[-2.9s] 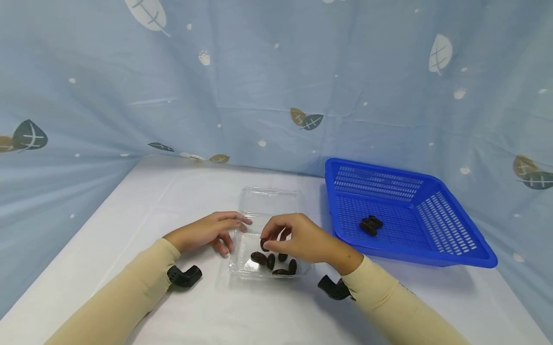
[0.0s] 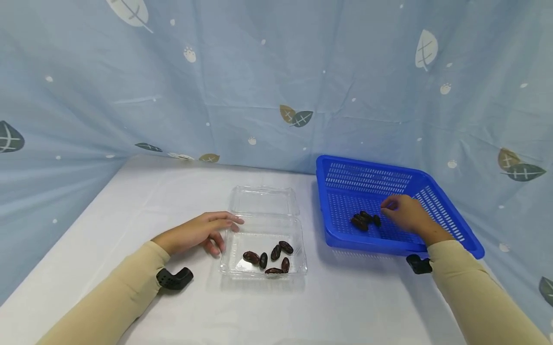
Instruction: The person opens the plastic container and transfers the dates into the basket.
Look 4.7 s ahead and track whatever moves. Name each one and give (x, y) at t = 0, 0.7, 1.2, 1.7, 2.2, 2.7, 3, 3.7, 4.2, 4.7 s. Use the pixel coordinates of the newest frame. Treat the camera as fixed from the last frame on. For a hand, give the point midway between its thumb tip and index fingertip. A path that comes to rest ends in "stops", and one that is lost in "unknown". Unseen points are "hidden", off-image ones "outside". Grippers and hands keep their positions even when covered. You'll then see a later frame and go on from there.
dark brown date: (251, 257) (251, 257) (251, 257) (251, 257) (251, 257) (249, 256) (250, 255) (250, 255) (250, 251) (255, 230)
right hand: (382, 212) (313, 214) (267, 226) (252, 239) (247, 256) (247, 262) (248, 262) (249, 260) (248, 255) (254, 235)

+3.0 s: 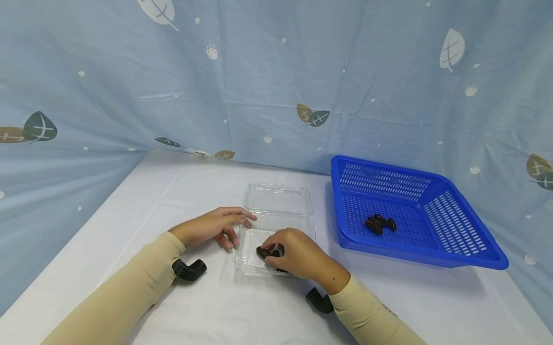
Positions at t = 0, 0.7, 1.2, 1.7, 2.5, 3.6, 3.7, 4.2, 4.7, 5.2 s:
dark brown date: (263, 252) (263, 252) (263, 248) (270, 227) (363, 196) (390, 216) stops
right hand: (260, 259) (262, 257) (261, 252) (268, 232) (364, 200) (392, 218) (391, 219) (391, 217) (359, 208) (281, 243)

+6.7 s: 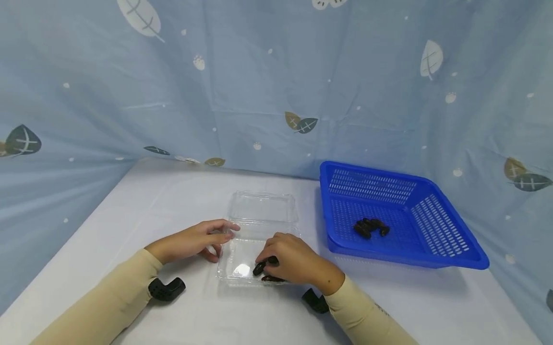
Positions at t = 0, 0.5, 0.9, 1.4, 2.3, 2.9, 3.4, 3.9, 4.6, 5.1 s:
dark brown date: (259, 268) (258, 266) (265, 237) (337, 201) (351, 212) (348, 221) stops
right hand: (258, 269) (259, 268) (269, 241) (340, 204) (354, 215) (351, 222) (353, 217) (330, 205) (271, 244) (258, 274)

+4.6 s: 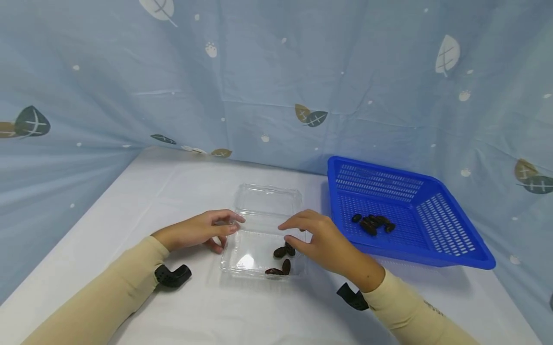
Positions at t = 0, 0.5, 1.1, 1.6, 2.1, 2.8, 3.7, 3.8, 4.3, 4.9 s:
dark brown date: (274, 271) (274, 271) (272, 271) (272, 271) (271, 262) (308, 217) (373, 202) (376, 203) (382, 214) (384, 219)
right hand: (280, 237) (265, 266) (269, 276) (269, 277) (265, 263) (306, 220) (372, 206) (375, 207) (380, 219) (383, 226)

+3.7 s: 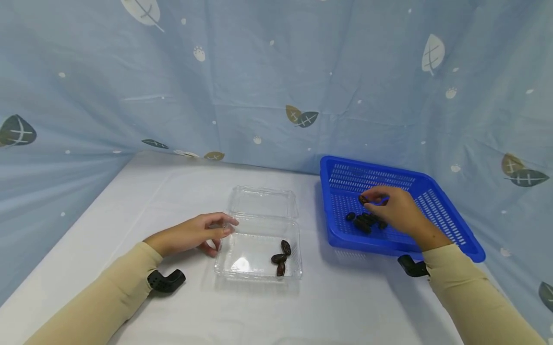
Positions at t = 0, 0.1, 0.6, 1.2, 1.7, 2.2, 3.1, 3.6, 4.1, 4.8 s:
dark brown date: (364, 200) (367, 202) (374, 212) (376, 217) stops
right hand: (364, 204) (367, 205) (373, 217) (376, 223) (376, 223) (364, 201) (294, 238) (273, 256) (270, 260) (270, 263)

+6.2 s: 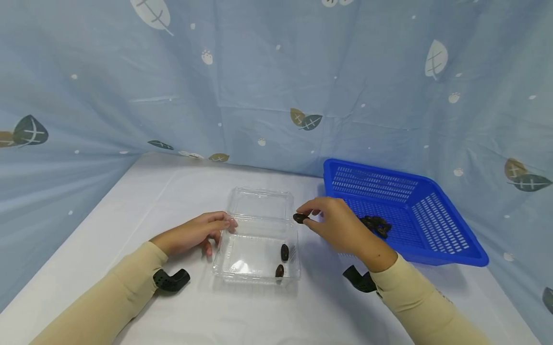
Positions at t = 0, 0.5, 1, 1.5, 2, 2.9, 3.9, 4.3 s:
dark brown date: (300, 218) (347, 196) (361, 201) (360, 211) stops
right hand: (299, 221) (347, 198) (360, 203) (361, 213) (361, 214) (363, 201) (295, 247) (280, 263)

